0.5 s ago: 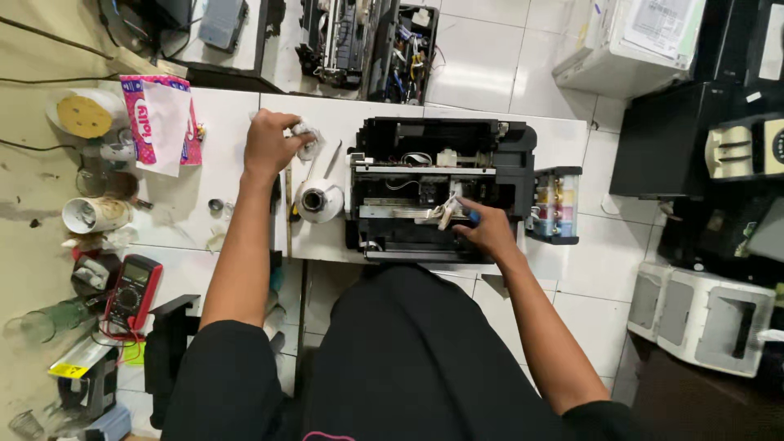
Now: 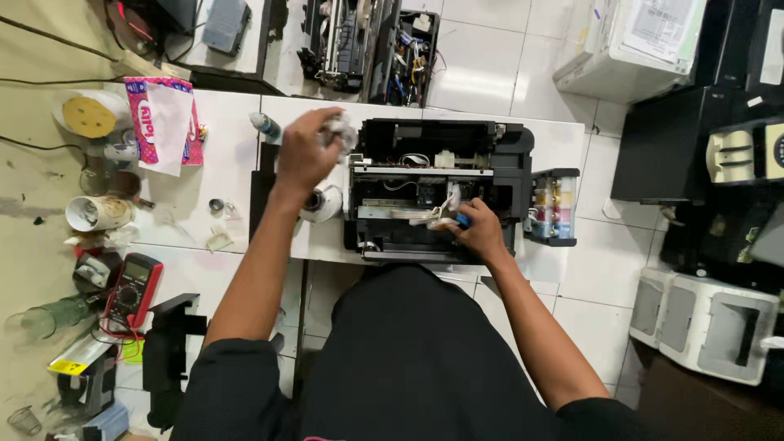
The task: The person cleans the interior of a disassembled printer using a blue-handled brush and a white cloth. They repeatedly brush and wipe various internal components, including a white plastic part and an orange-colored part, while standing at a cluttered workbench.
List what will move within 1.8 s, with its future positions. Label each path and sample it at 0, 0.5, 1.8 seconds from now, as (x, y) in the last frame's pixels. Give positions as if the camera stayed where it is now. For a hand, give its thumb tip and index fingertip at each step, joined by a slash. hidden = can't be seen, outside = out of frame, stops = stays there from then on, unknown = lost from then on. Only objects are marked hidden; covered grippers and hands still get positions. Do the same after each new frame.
crumpled white cloth: (339, 132) (439, 223) (440, 227)
left hand: (340, 141)/(344, 115) (436, 209)/(441, 199) (443, 216)/(441, 208)

